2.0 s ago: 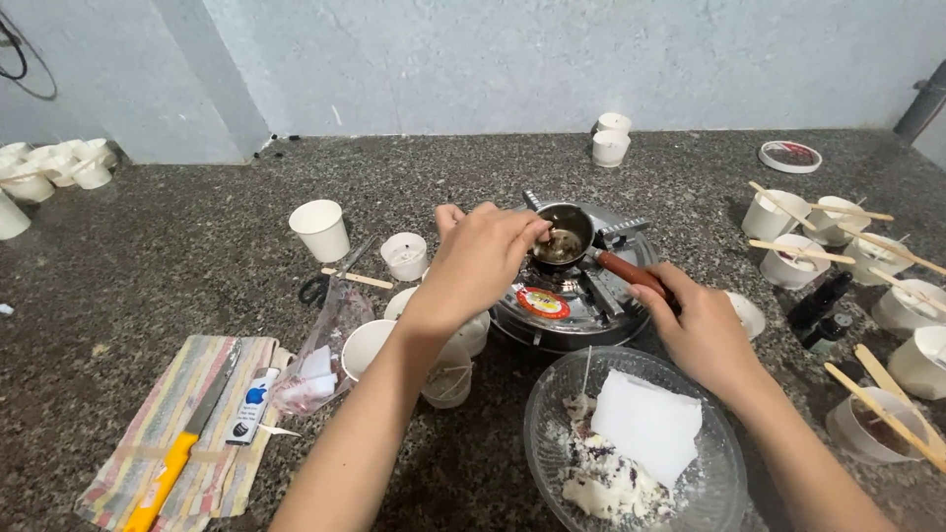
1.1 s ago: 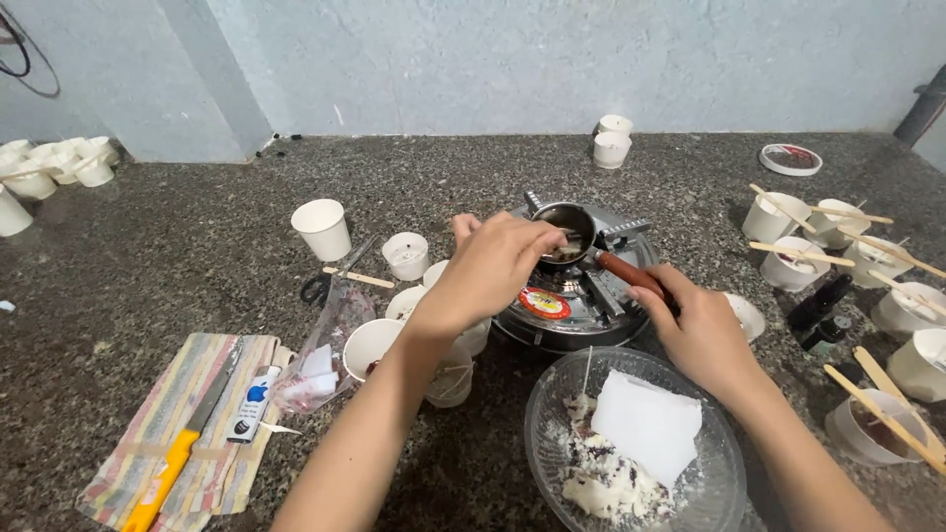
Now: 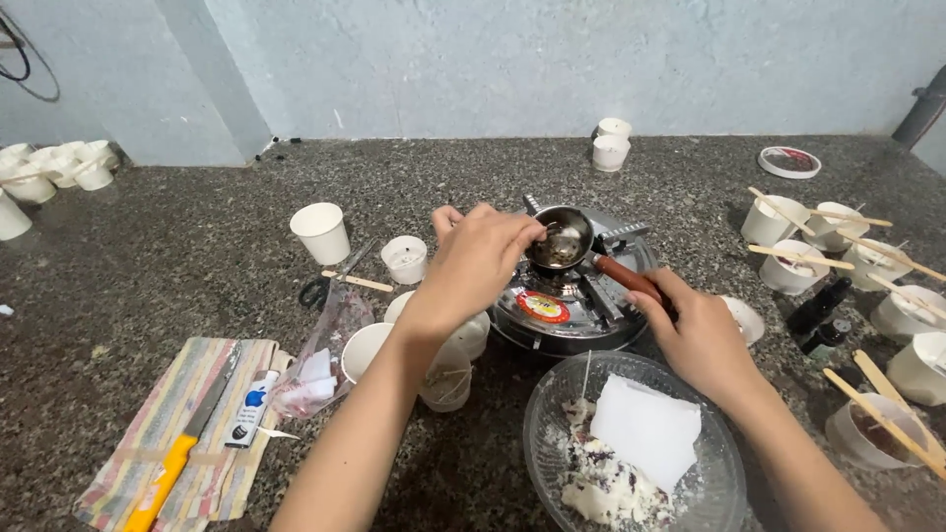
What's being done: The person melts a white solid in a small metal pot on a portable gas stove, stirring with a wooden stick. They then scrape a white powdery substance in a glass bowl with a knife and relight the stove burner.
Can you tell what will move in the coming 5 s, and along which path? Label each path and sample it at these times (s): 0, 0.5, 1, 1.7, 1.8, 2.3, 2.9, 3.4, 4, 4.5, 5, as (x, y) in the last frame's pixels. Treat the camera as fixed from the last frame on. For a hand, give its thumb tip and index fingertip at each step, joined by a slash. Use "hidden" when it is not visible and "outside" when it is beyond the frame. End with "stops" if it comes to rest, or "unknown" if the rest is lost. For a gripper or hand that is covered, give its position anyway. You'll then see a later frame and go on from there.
metal stirring spoon: (547, 232) (544, 239) (547, 240) (548, 240) (546, 240) (548, 241) (551, 241) (522, 242) (527, 223) (540, 230) (542, 227)
left hand: (538, 229)/(541, 244) (537, 227)/(539, 252) (538, 227)/(536, 253) (540, 236)/(539, 254) (535, 235)/(536, 249) (538, 232)/(539, 257) (541, 231)/(543, 239) (504, 216)/(498, 252) (500, 213)/(504, 239) (530, 220)/(532, 222) (528, 220)/(530, 223)
right hand: (633, 297)/(637, 284) (632, 296)/(637, 281) (634, 295)/(638, 282) (634, 295)/(637, 281) (633, 294)/(636, 280) (635, 295)/(637, 280) (635, 293)/(638, 278) (634, 292)/(638, 277) (631, 294)/(638, 279) (634, 294)/(640, 296) (645, 280)/(646, 284)

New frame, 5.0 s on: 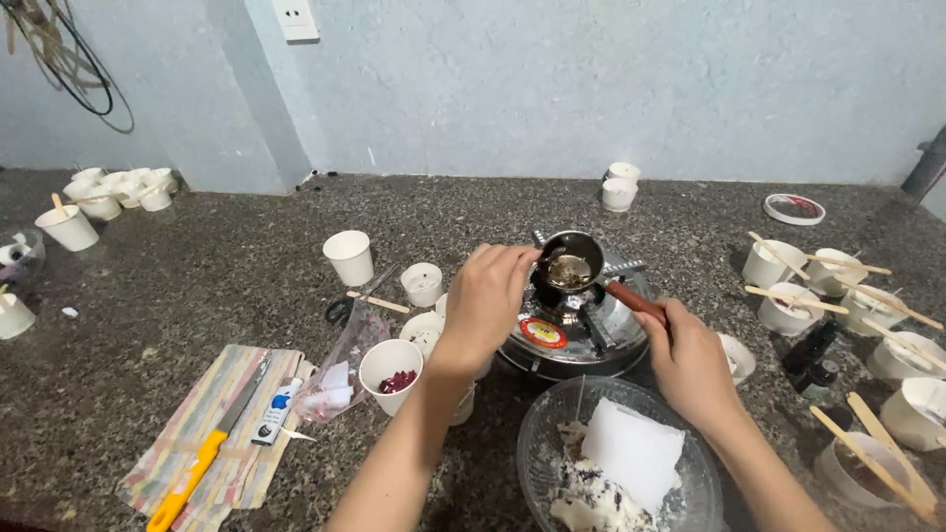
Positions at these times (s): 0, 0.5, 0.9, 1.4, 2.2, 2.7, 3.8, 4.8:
metal stirring spoon: (544, 260) (527, 283) (539, 274) (546, 273) (527, 270) (529, 278) (530, 272) (528, 266)
left hand: (531, 253)/(534, 256) (510, 274)/(522, 303) (508, 276)/(527, 300) (530, 274)/(529, 281) (485, 265)/(500, 290) (512, 270)/(510, 286) (515, 267)/(513, 278) (490, 262)/(501, 283)

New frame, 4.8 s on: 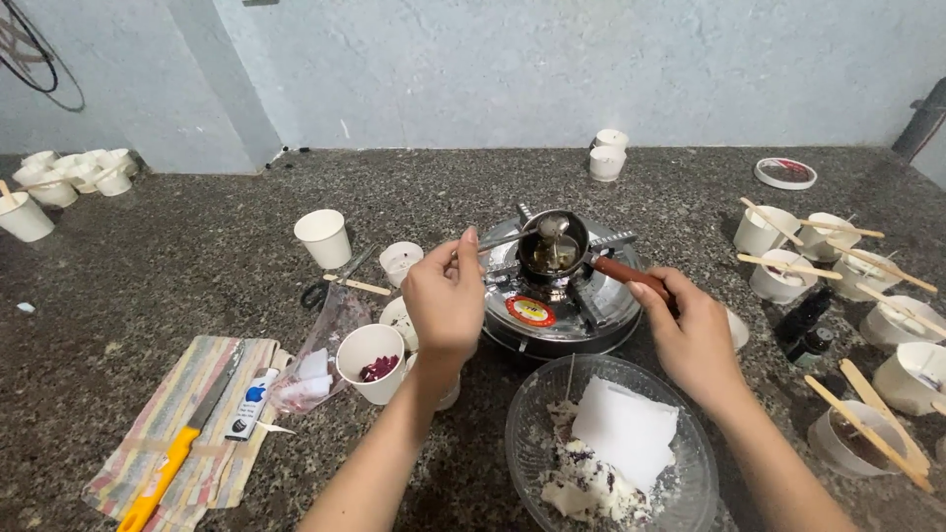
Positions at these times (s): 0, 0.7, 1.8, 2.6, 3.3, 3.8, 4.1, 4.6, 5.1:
metal stirring spoon: (510, 239) (514, 265) (517, 266) (519, 240) (514, 263) (509, 239) (517, 252) (516, 269) (511, 239)
left hand: (469, 237)/(482, 259) (478, 260)/(487, 284) (483, 254)/(493, 277) (491, 245)/(499, 260) (479, 259)/(489, 282) (470, 235)/(483, 254) (503, 250)/(499, 261) (484, 267)/(490, 287) (474, 238)/(482, 259)

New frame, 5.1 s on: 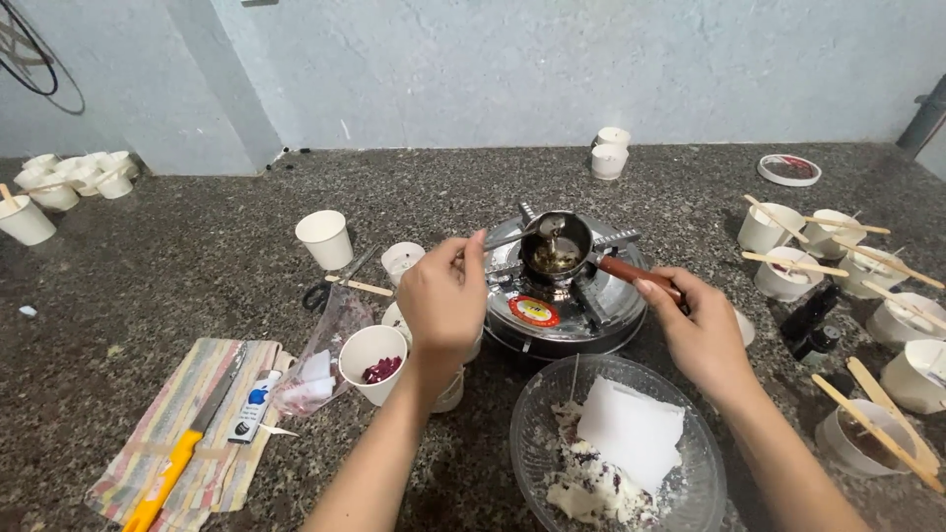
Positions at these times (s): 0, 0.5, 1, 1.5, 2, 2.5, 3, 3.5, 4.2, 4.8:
small metal pot with wooden handle: (559, 247) (560, 250) (707, 273) (758, 309) (733, 306) (740, 305) (734, 305) (738, 315) stops
metal stirring spoon: (513, 239) (524, 249) (679, 271) (751, 307) (734, 308) (727, 308) hidden hidden hidden hidden
knife with yellow handle: (192, 436) (192, 436) (192, 436) (192, 436) (192, 436) (192, 436) (192, 436) (192, 436) (219, 405) (410, 366)
left hand: (476, 239)/(484, 260) (508, 251)/(503, 255) (663, 263)/(661, 260) (732, 300)/(719, 297) (718, 309)/(702, 307) (713, 313)/(699, 309) (726, 330)/(719, 301) (586, 322)/(631, 285) (228, 415)/(214, 416) (440, 337)/(424, 325)
right hand: (642, 287)/(641, 283) (655, 285)/(644, 283) (831, 312)/(810, 327) (873, 329)/(858, 330) (833, 317)/(828, 316) (831, 325)/(829, 315) (825, 328)/(828, 308) (848, 302)/(848, 263) (697, 326)/(691, 272) (568, 383)/(549, 343)

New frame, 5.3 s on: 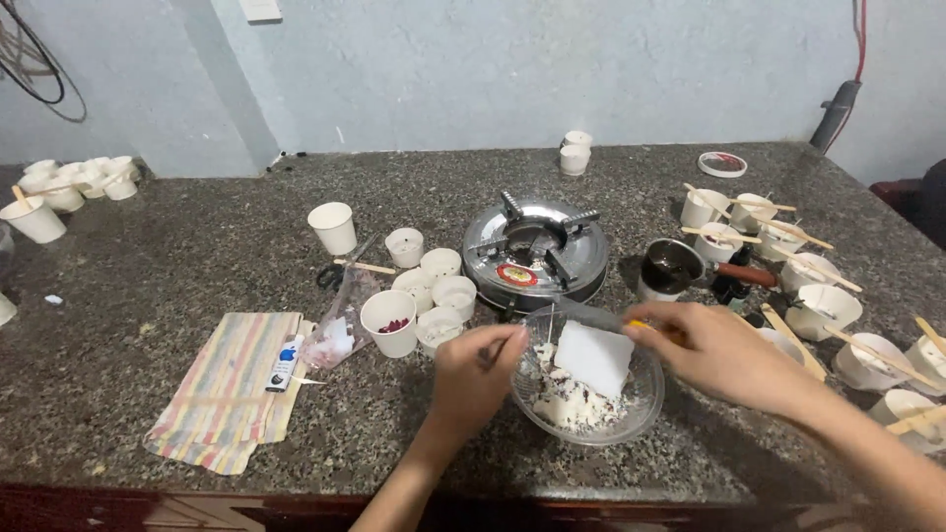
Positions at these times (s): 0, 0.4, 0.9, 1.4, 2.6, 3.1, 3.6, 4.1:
knife with yellow handle: (621, 322) (631, 377) (618, 398) (614, 414) (607, 395) (611, 411) (622, 416) (629, 387)
left hand: (524, 337)/(531, 342) (516, 355)/(502, 309) (514, 371)/(512, 327) (512, 372)/(511, 341) (516, 375)/(512, 346) (515, 375)/(513, 349) stops
right hand: (628, 335)/(618, 328) (692, 383)/(638, 366) (720, 415)/(616, 380) (679, 416)/(595, 402) (709, 426)/(608, 385) (697, 425)/(612, 398) (649, 423)/(606, 415) (716, 389)/(635, 374)

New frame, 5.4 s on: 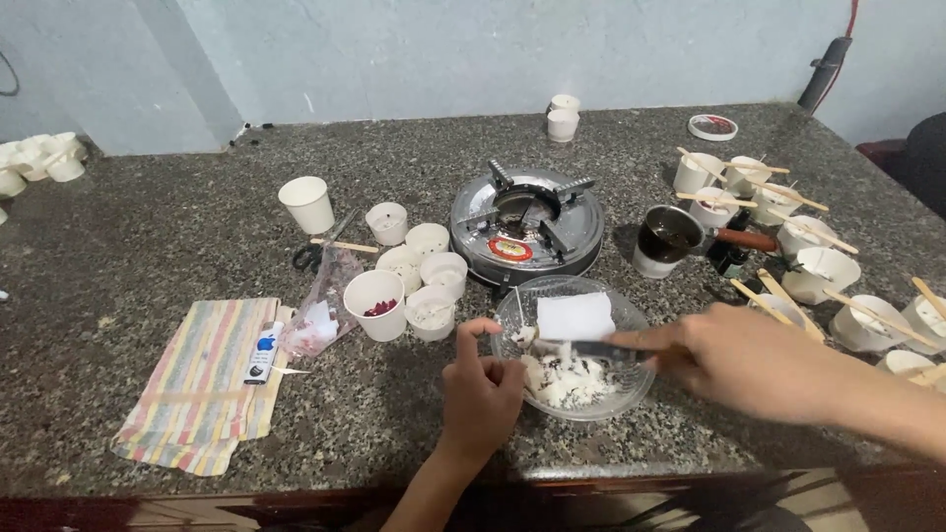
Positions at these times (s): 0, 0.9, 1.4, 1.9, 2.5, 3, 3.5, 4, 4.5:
knife with yellow handle: (618, 350) (619, 361) (642, 375) (608, 344) (616, 354) (607, 367) (610, 344) (607, 359) (616, 370)
right hand: (661, 369)/(603, 340) (699, 365)/(609, 346) (655, 378)/(619, 377) (660, 365)/(608, 334) (725, 346)/(614, 337) (685, 356)/(593, 351) (712, 329)/(602, 326) (700, 343)/(593, 343) (636, 375)/(585, 379)

